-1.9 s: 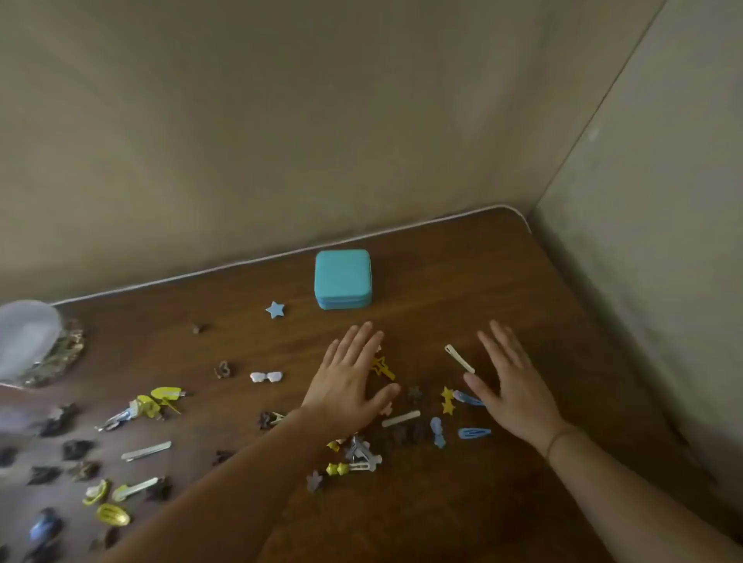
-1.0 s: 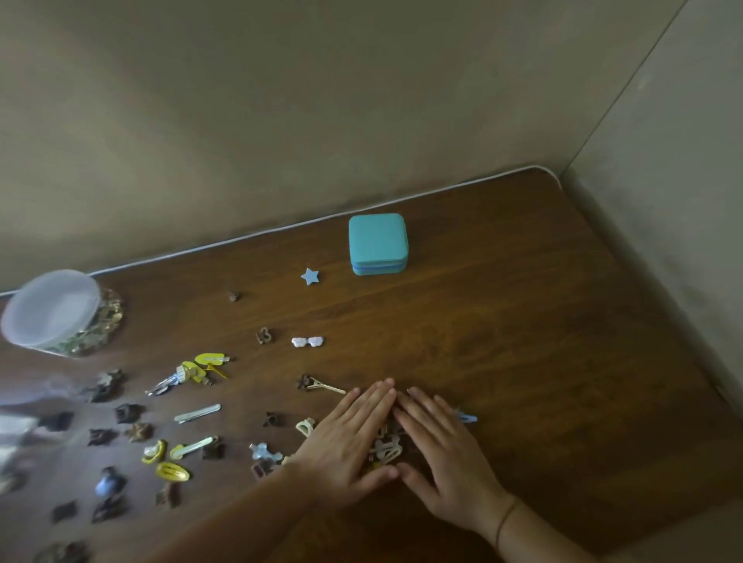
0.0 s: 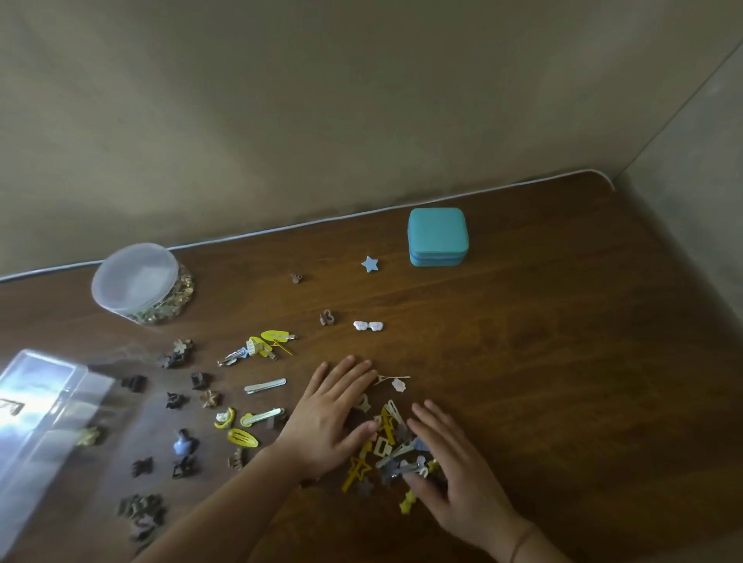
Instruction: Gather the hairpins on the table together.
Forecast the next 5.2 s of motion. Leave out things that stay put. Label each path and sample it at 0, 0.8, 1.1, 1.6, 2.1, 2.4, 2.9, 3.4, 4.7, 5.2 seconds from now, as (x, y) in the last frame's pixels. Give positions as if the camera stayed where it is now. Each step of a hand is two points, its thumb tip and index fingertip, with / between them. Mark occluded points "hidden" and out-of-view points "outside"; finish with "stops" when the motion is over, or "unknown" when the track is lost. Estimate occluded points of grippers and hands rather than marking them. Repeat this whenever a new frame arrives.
pile of assorted hair clips: (387, 450) (386, 453) (386, 453) (395, 456) (404, 455) (404, 455) (388, 457) (338, 452) (362, 454) (361, 480)
silver clip with small blue ornament: (234, 356) (234, 356) (234, 356) (234, 356) (234, 356) (234, 356) (234, 356) (234, 356) hidden (332, 398)
flat yellow hair clip: (276, 335) hidden hidden (301, 347) (309, 400) (309, 400) (309, 400) (299, 401) (347, 394) (351, 397)
pale green clip with yellow disc: (261, 417) (261, 417) (261, 417) (261, 417) (261, 417) (261, 417) (287, 412) hidden hidden hidden
left hand: (377, 416)/(375, 365) (326, 350)/(320, 311) (304, 298)/(290, 269) (362, 389)/(367, 341) (302, 402)/(308, 357) (168, 368)/(162, 332) (275, 435)/(269, 382) (117, 441)/(115, 405) (341, 455)/(329, 399) (347, 450)/(332, 395)
right hand: (404, 468)/(405, 414) (345, 288)/(347, 258) (372, 391)/(351, 348) (399, 395)/(385, 351) (314, 359)/(307, 318) (242, 376)/(240, 335) (278, 398)/(274, 345) (256, 415)/(255, 360) (362, 447)/(363, 390) (347, 449)/(345, 393)

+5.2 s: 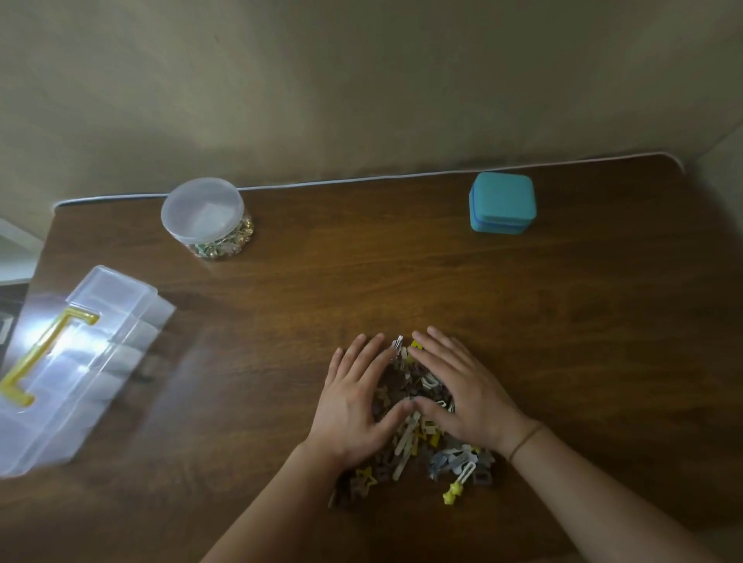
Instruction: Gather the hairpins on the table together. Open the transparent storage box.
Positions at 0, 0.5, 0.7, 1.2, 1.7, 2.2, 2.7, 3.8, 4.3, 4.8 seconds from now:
clear storage box with yellow handle: (72, 366) (72, 366) (72, 366) (72, 366) (72, 366) (96, 359) (317, 306) (399, 305) (398, 303) (381, 299)
silver clip with small blue ornament: (397, 345) (402, 372) stops
flat yellow hair clip: (416, 346) (418, 370) stops
left hand: (411, 394)/(394, 343) (401, 417)/(393, 363) (386, 432)/(373, 373) (413, 406)/(399, 354) (293, 297)/(279, 268) (29, 378)/(30, 361) (284, 317)/(269, 278) (364, 366)/(302, 279) (362, 368)/(294, 278) (352, 363)/(291, 278)
right hand: (409, 394)/(407, 343) (451, 399)/(455, 350) (463, 421)/(471, 371) (407, 405)/(415, 351) (320, 340)/(328, 314) (117, 321)/(145, 334) (347, 308)/(354, 330) (409, 315)/(406, 317) (397, 306)/(393, 315) (403, 301)/(393, 299)

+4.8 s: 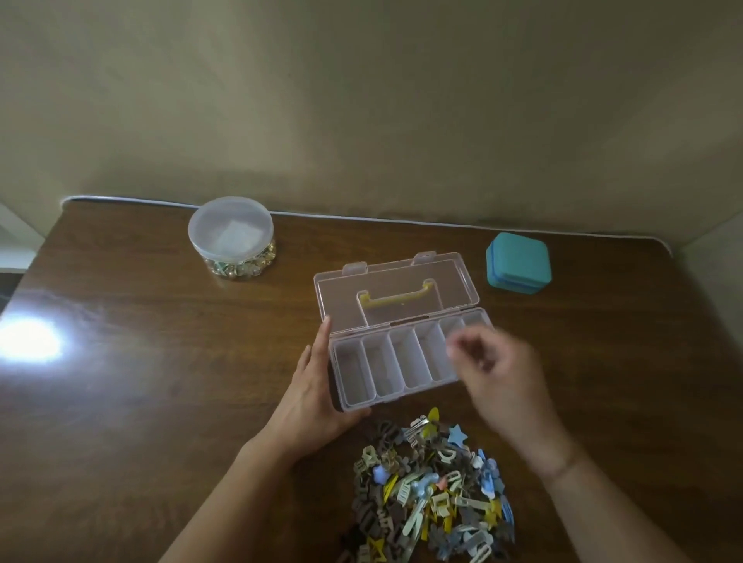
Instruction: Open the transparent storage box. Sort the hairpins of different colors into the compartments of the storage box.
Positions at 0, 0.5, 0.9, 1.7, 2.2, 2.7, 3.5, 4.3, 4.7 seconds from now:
clear storage box with yellow handle: (406, 342) (417, 352) (411, 388) (405, 399) stops
silver clip with small blue ornament: (416, 425) (418, 428) (432, 472) (346, 457) stops
flat yellow hair clip: (432, 420) (432, 420) (432, 420) (432, 420) (434, 421) (444, 426) (337, 412) stops
slim pale green hair clip: hidden hidden hidden hidden hidden (420, 450) (420, 450) (420, 450) (428, 463)
left hand: (377, 408)/(323, 311) (376, 418)/(344, 328) (369, 440)/(341, 349) (363, 448)/(341, 368) (364, 453)/(344, 369) stops
right hand: (445, 351)/(437, 348) (419, 415)/(398, 401) (423, 451)/(421, 460) (441, 448)/(442, 456) (427, 436)/(411, 414) (437, 427)/(431, 431) (421, 446)/(402, 423) (429, 459)/(423, 454) (421, 461)/(413, 455)

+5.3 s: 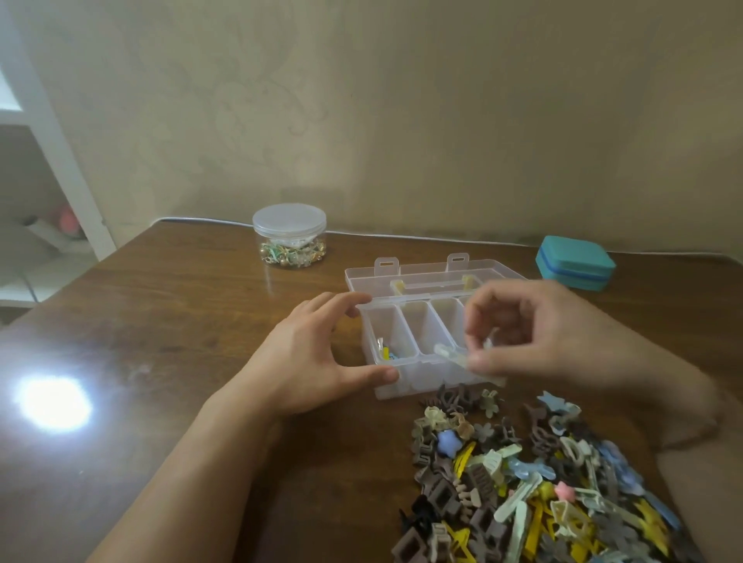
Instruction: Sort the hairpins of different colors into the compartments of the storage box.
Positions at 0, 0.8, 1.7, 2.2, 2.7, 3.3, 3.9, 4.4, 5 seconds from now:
clear storage box with yellow handle: (447, 325) (467, 327) (468, 327) (460, 326) (470, 331) (466, 331) (470, 332) (469, 331) (459, 327)
puffy blue star clip: (449, 442) (448, 444) (439, 411) (387, 360) stops
yellow oval snap clip: (463, 459) (463, 459) (463, 459) (463, 459) (458, 463) (439, 329) (427, 377) (427, 377) hidden
pale green clip with yellow disc: hidden hidden (497, 454) (497, 454) (497, 454) (497, 454) (497, 451) (488, 407) hidden
left hand: (396, 375)/(375, 293) (410, 367)/(387, 285) (409, 374)/(385, 287) stops
right hand: (462, 371)/(468, 343) (435, 442)/(448, 417) (450, 426)/(435, 404) (444, 394)/(432, 392) (448, 470)/(415, 437) (459, 329)/(434, 299) (490, 453)/(467, 430) (484, 413)/(484, 407) (445, 385)/(457, 382)

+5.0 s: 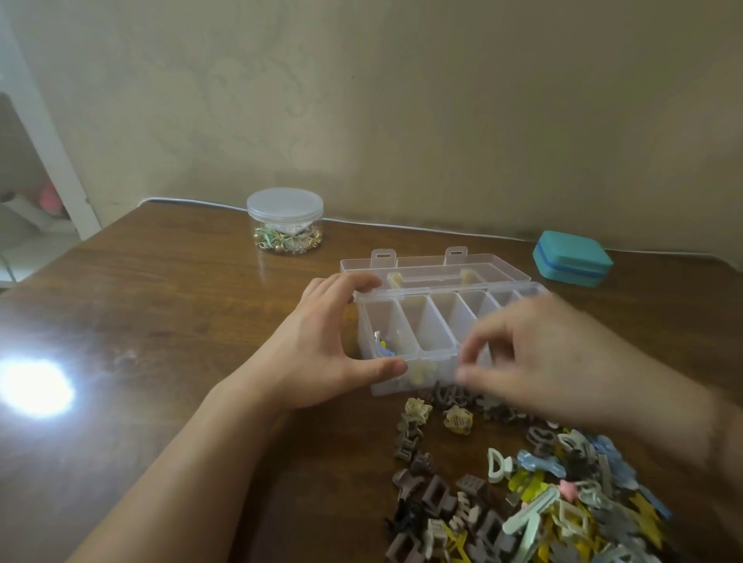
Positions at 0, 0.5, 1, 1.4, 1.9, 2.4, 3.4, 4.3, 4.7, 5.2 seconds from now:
clear storage box with yellow handle: (462, 318) (463, 321) (462, 320) (454, 324) (461, 324) (462, 324) (474, 329) (465, 321) (469, 326) (470, 328)
round yellow clip with white ornament: (459, 420) (450, 427) (472, 391) (418, 341) hidden hidden hidden hidden hidden hidden
yellow star outline clip: (455, 546) (455, 546) (455, 546) (455, 546) (455, 546) (465, 495) (422, 343) hidden hidden hidden
pale green clip with pink ornament: (529, 511) (529, 511) (529, 511) (529, 511) hidden hidden (535, 507) (417, 328) (429, 349) (429, 349)
right hand: (447, 377)/(459, 374) (442, 452)/(436, 395) (474, 416)/(466, 383) (433, 325)/(426, 304) outside (469, 513)/(467, 504) (521, 532)/(494, 484) (425, 333)/(426, 320) (502, 469)/(463, 439) (495, 478)/(484, 428)

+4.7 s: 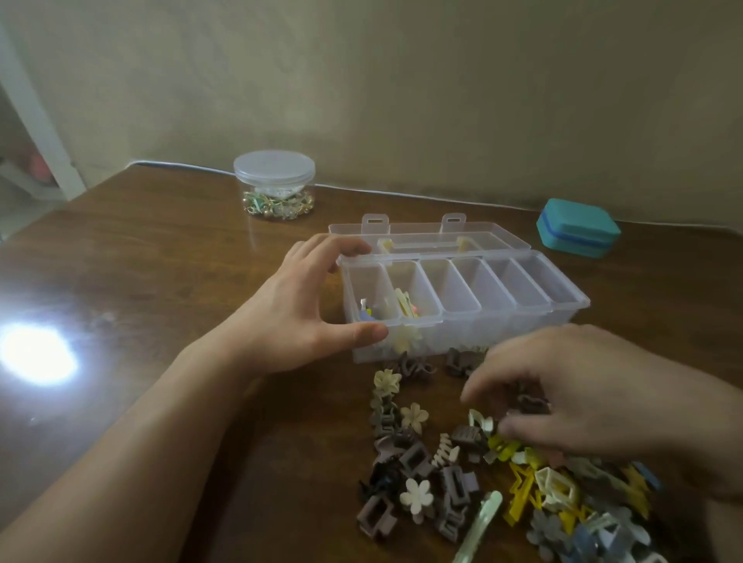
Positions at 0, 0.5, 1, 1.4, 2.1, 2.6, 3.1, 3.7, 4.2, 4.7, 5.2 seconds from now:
clear storage box with yellow handle: (459, 289) (459, 291) (461, 289) (455, 291) (458, 291) (453, 284) (457, 294) (458, 298) (445, 299) (457, 302) (453, 302)
long pale green barrette: (478, 527) (478, 527) (478, 527) (478, 527) (470, 525) (368, 297) hidden hidden hidden hidden hidden
long yellow alligator clip: (520, 492) (520, 492) (520, 492) (520, 492) (520, 492) (520, 492) (520, 492) (534, 440) (439, 312) stops
light blue wavy hair clip: (527, 431) (527, 431) (527, 431) (527, 431) (527, 431) (527, 431) (527, 431) (527, 431) (527, 431) (518, 423) (471, 284)
left hand: (385, 329)/(374, 249) (385, 330)/(375, 248) (385, 329)/(374, 249) (385, 329)/(372, 249) (385, 328)/(372, 248) (384, 329)/(372, 244) (386, 331)/(375, 249) (378, 341)/(377, 269) (364, 341)/(376, 264) (383, 336)/(389, 248) (393, 326)/(385, 237)
right hand: (486, 436)/(445, 405) (477, 444)/(469, 394) (480, 389)/(474, 374) (449, 329)/(444, 315) (472, 513)/(446, 475) (392, 283)/(402, 287) outside/(544, 536) (532, 436)/(521, 432) (457, 267)/(441, 268) (490, 425)/(481, 378) (463, 268)/(465, 279)

